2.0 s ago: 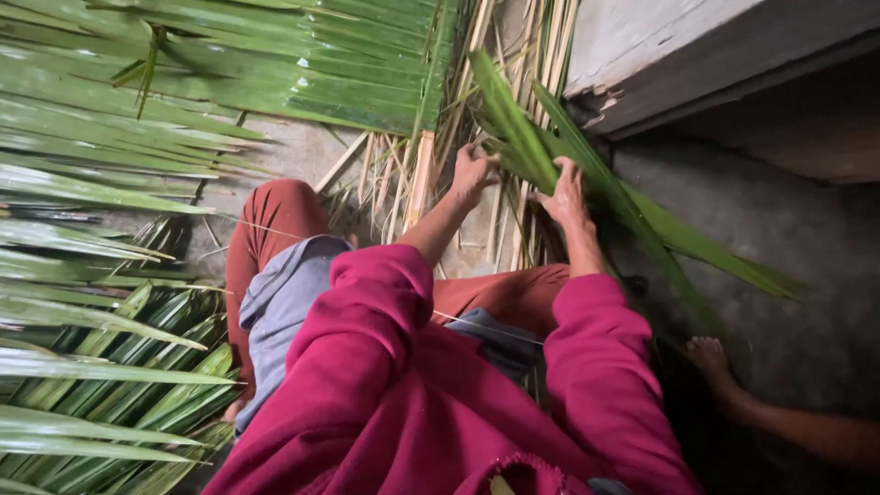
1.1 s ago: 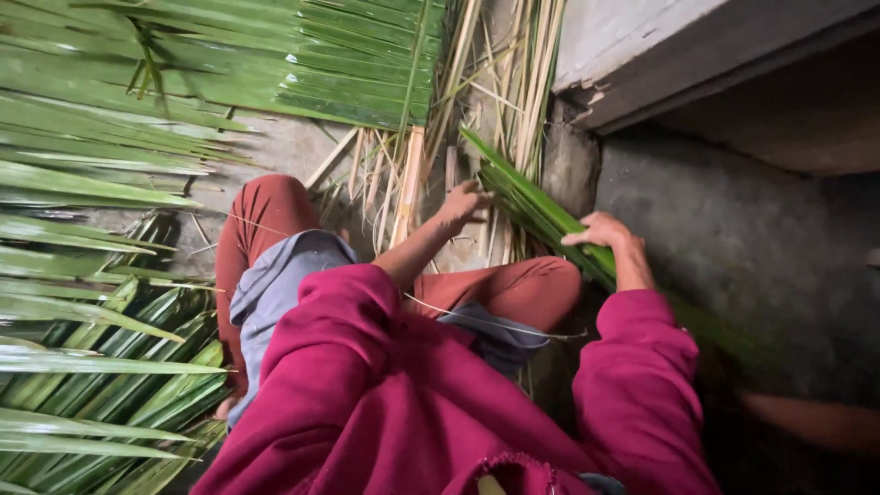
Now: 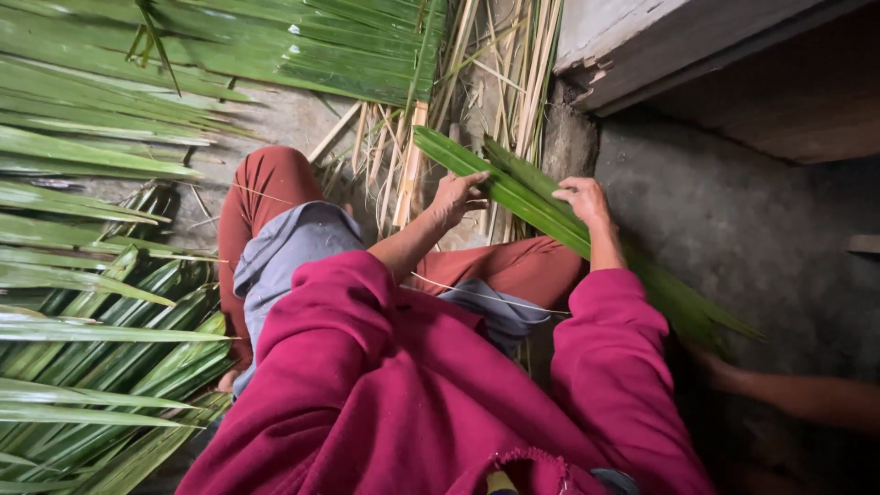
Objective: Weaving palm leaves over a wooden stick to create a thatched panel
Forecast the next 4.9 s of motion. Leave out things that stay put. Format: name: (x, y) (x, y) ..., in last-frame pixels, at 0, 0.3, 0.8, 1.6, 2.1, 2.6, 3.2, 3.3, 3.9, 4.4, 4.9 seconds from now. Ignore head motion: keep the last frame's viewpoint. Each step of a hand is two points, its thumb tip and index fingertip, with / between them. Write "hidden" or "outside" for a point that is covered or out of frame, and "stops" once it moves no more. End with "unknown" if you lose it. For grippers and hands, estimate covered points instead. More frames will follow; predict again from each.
pair of long green palm leaves: (529, 203) (536, 201) (526, 174) (523, 190) (529, 198) (476, 151) (496, 143) (505, 143) (513, 156) (496, 135) (458, 107)
thatched leaf panel on a wooden stick: (360, 48) (360, 48) (360, 48) (360, 48) (360, 48) (379, 26) (380, 9) (390, 9) (408, 13) outside (372, 2)
left hand: (484, 179)/(478, 176) (495, 172)/(491, 170) (514, 157)/(509, 154) (509, 172)/(502, 166) (445, 145)/(433, 147) (385, 127)/(375, 126) (381, 111)/(368, 110) (376, 116)/(364, 115) (378, 122)/(368, 121) (369, 106)/(361, 104) (364, 73)/(350, 76)
right hand: (552, 196)/(559, 185) (564, 164)/(570, 156) (521, 138)/(527, 123) (499, 155)/(506, 144) (436, 165)/(452, 164) (406, 204)/(427, 184) (406, 177)/(417, 189) (406, 179)/(416, 191) (428, 204)/(438, 211) (418, 162)/(425, 171) (463, 116)/(465, 112)

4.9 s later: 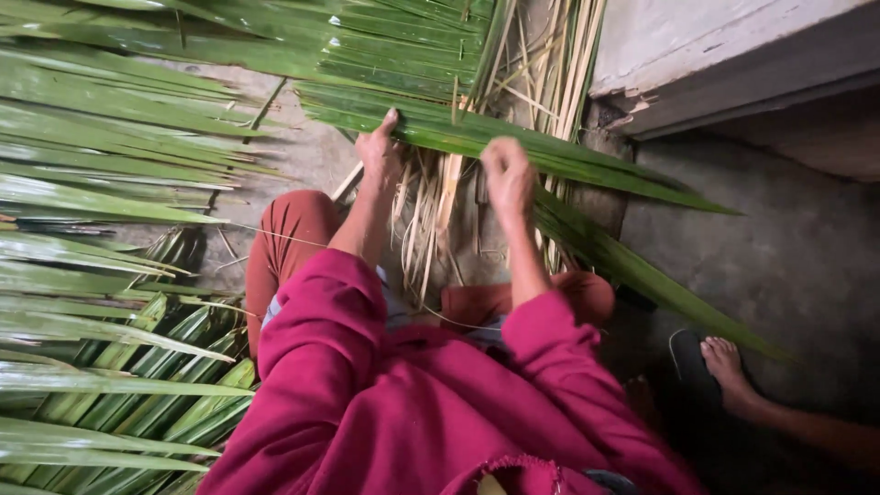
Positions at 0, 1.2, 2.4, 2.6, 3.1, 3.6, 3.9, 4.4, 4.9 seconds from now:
pair of long green palm leaves: (481, 138) (495, 144) (497, 152) (495, 151) (496, 151) (490, 137) (466, 128) (419, 107) (392, 102)
thatched leaf panel on a wooden stick: (406, 44) (406, 44) (406, 44) (406, 44) (406, 44) (390, 40) (385, 39) (398, 30) (399, 26)
left hand: (392, 111)/(379, 114) (398, 112)/(388, 122) (415, 118)/(409, 127) (424, 128)/(417, 130) (436, 171)/(426, 161) (449, 147)/(441, 159) (422, 111)/(442, 148) (443, 102)/(453, 127) (440, 81)/(415, 115)
right hand: (487, 147)/(489, 144) (452, 117)/(471, 135) (443, 118)/(469, 127) (443, 119)/(465, 128) (440, 118)/(466, 124) (449, 114)/(466, 118) (451, 105)/(471, 109) (459, 93)/(478, 96) (465, 78)/(472, 81)

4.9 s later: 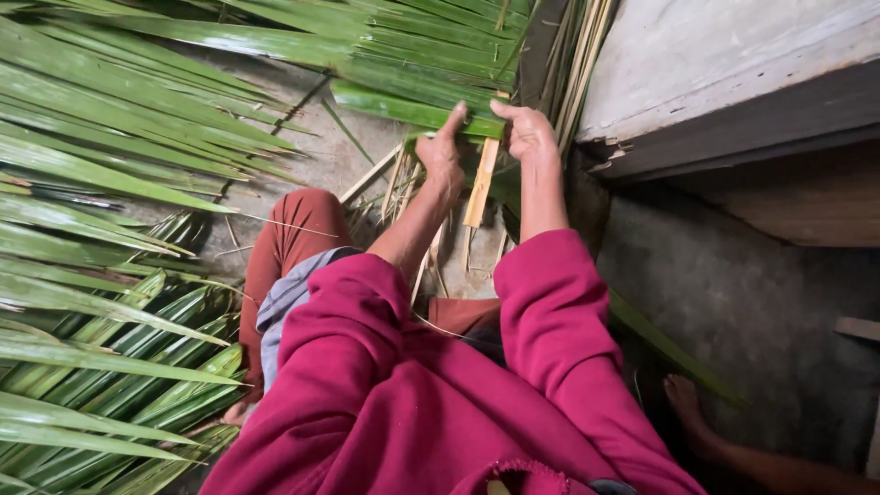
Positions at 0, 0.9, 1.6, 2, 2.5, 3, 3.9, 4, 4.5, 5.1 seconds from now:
pair of long green palm leaves: (419, 113) (378, 122) (351, 152) (341, 127) (353, 106) (360, 87) (366, 83) (361, 91) stops
left hand: (473, 99)/(440, 128) (411, 112)/(399, 123) (398, 131)/(401, 153) (402, 108)/(405, 133) (397, 99)/(403, 110) (399, 83)/(392, 110) (410, 84)/(406, 90) (405, 95)/(405, 108) (459, 110)/(445, 125) (457, 103)/(445, 120)
right hand: (490, 101)/(494, 105) (503, 118)/(503, 124) (506, 115)/(504, 119) (516, 105)/(507, 113) (502, 90)/(503, 104) (490, 105)/(490, 113) (479, 106)/(481, 112) (482, 110)/(480, 111) (476, 107)/(481, 107) (467, 99)/(480, 106)

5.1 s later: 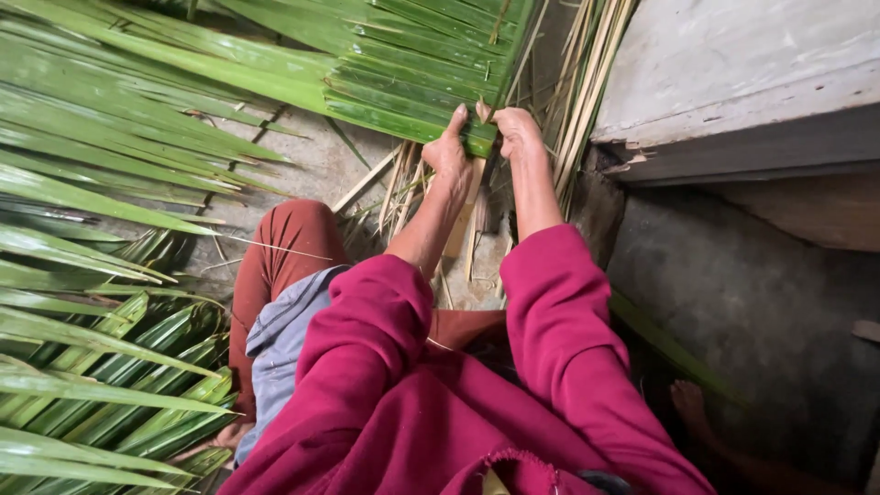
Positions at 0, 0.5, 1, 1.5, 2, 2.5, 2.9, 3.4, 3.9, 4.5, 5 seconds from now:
pair of long green palm leaves: (364, 96) (366, 85) (367, 82) (367, 79) (364, 84) (368, 87) (368, 87) (382, 87) (377, 83) stops
thatched leaf panel on a wooden stick: (433, 62) (439, 47) (445, 36) (440, 39) (434, 41) (436, 40) (441, 43) (458, 41) stops
thin stitching strip: (516, 62) (562, 24) outside outside (649, 50) (583, 44) (537, 77) (559, 51) (550, 50) (560, 82) (549, 78)
left hand: (463, 108)/(450, 125) (474, 106)/(472, 121) (477, 102)/(476, 111) (476, 99)/(474, 115) (480, 98)/(456, 127) (478, 101)/(454, 127) (485, 99)/(461, 124) (499, 100)/(472, 123) (496, 87)/(468, 116) (495, 92)/(468, 116) (490, 104)/(463, 126)
right hand: (472, 104)/(486, 110) (518, 97)/(527, 75) (513, 9)/(508, 13) (536, 48)/(533, 45) (504, 74)/(506, 79) (490, 84)/(493, 90) (523, 88)/(523, 72) (503, 139)/(507, 105) (523, 161)/(534, 144) (496, 121)/(497, 113) (496, 110)/(499, 100)

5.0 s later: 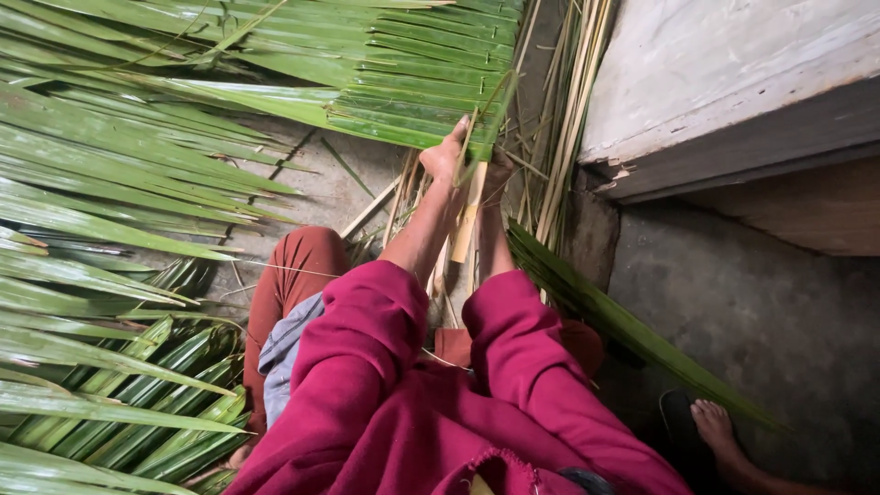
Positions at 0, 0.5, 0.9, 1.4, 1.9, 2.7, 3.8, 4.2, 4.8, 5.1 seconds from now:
pair of long green palm leaves: (357, 113) (357, 114) (356, 119) (357, 122) (355, 123) (344, 133) (343, 139) stops
thatched leaf panel on a wooden stick: (433, 66) (422, 70) (422, 71) (419, 77) (416, 78) (420, 82) (414, 85) (415, 85) (398, 95) (401, 96)
thin stitching strip: (498, 99) (501, 107) (496, 128) (493, 130) (482, 133) (496, 98) (459, 107) (465, 109) (461, 126) (458, 124)
left hand: (470, 125)/(447, 148) (464, 126)/(441, 147) (465, 131)/(441, 154) (460, 136)/(441, 156) (458, 137)/(444, 156) (454, 147)/(447, 176) (454, 148)/(438, 162) (451, 149)/(434, 164) stops
right hand: (476, 131)/(478, 121) (497, 126)/(504, 118) (467, 144)/(471, 138) (471, 155)/(467, 159) (481, 163)/(477, 167) (499, 101)/(492, 95) (456, 119)/(457, 113) (477, 122)/(473, 100) (443, 170)/(448, 170) (437, 174)/(448, 179)

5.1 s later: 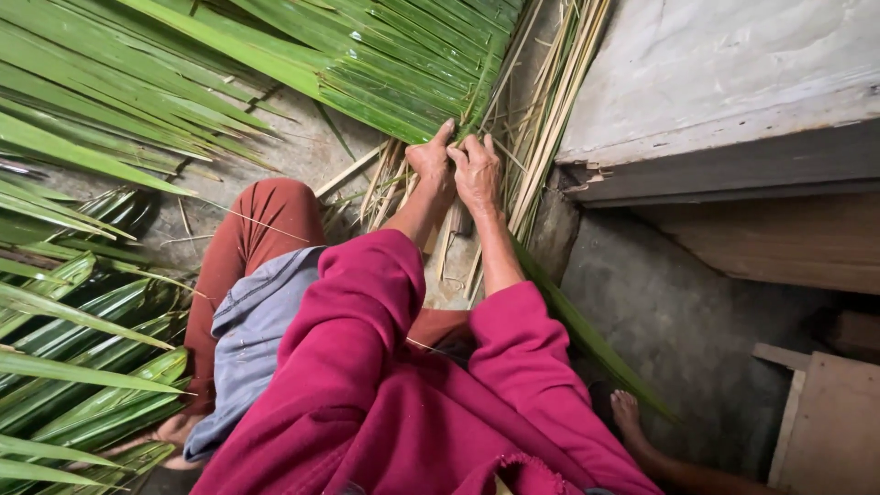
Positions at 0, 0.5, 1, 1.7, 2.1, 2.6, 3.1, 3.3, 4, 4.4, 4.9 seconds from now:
pair of long green palm leaves: (351, 94) (353, 97) (356, 99) (354, 114) stops
thatched leaf panel on a wooden stick: (419, 58) (422, 58) (425, 62) (418, 75) stops
thin stitching strip: (478, 99) (481, 100) (486, 108) (482, 122) (476, 130) (469, 137) stops
left hand: (455, 124)/(438, 135) (454, 126)/(437, 139) (461, 127)/(443, 138) (416, 172)/(416, 151) (443, 166)/(444, 119) (442, 168)/(446, 119) (446, 162)/(448, 119) (441, 156)/(448, 119) (438, 160)/(452, 119) stops
right hand: (448, 147)/(458, 154) (453, 144)/(452, 146) (452, 151)/(450, 147) (459, 156)/(453, 167) (442, 170)/(438, 180) (438, 173)/(433, 161) (419, 193)/(431, 165) (431, 181)/(429, 161) (439, 181)/(443, 183) (441, 183)/(442, 161) (442, 188)/(445, 191)

